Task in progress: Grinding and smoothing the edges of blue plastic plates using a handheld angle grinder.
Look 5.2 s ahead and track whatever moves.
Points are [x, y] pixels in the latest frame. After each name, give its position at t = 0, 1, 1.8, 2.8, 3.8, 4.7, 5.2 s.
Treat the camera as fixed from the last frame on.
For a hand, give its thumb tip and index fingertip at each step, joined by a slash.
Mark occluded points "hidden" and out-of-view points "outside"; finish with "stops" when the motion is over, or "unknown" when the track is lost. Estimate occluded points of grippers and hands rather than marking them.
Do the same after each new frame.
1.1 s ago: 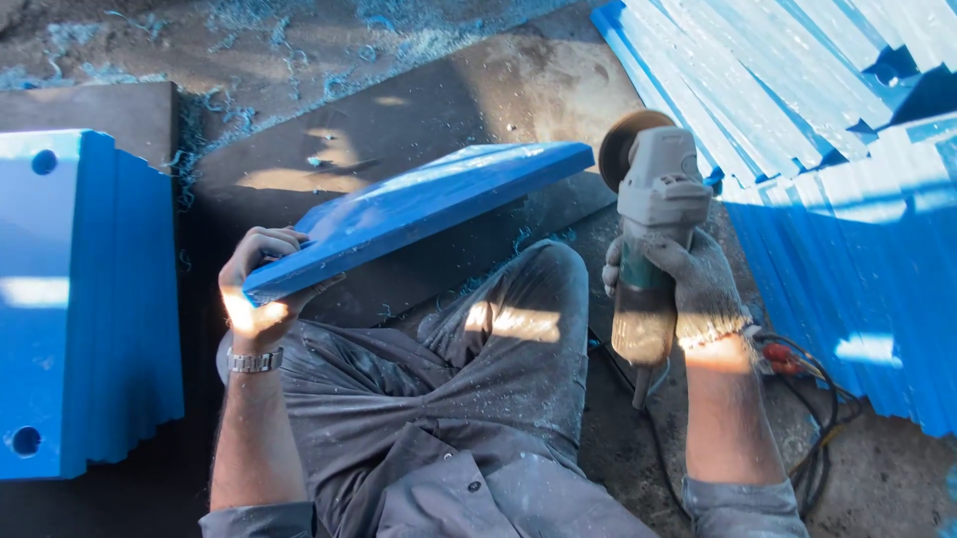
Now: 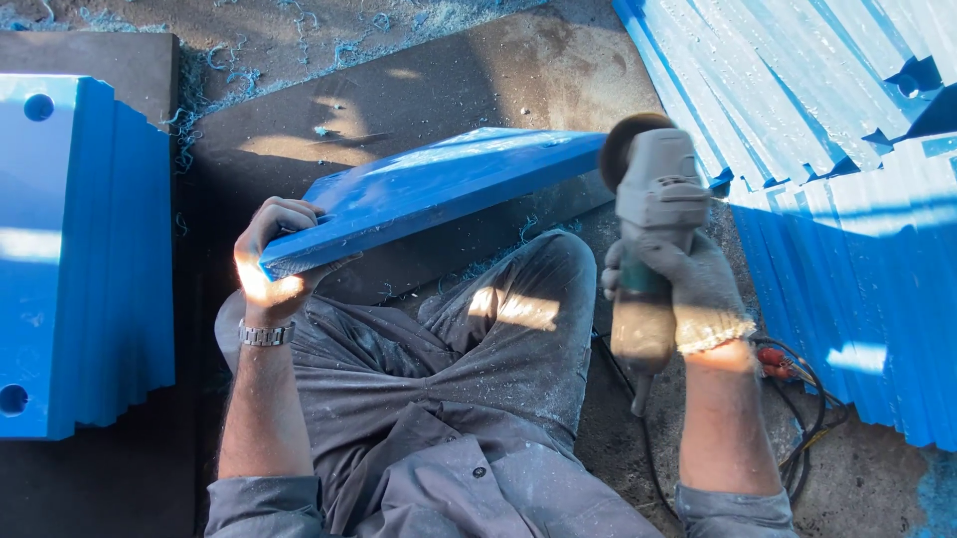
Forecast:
blue plastic plate: [434, 188] [399, 201] [402, 198] [415, 201] [445, 199] [434, 130] [461, 133]
handheld angle grinder: [652, 236] [477, 293] [377, 327] [343, 389] [648, 289] [678, 286] [673, 286]
left hand: [352, 256]/[314, 230] [336, 267]/[300, 241] [325, 268]/[298, 242] [329, 276]/[309, 251] [352, 274]/[327, 248] [603, 89]/[631, 43] [613, 95]/[641, 60]
right hand: [636, 249]/[630, 232] [454, 330]/[458, 275] [355, 368]/[371, 323] [320, 405]/[328, 388] [647, 271]/[610, 276] [662, 324]/[702, 287] [650, 318]/[687, 289]

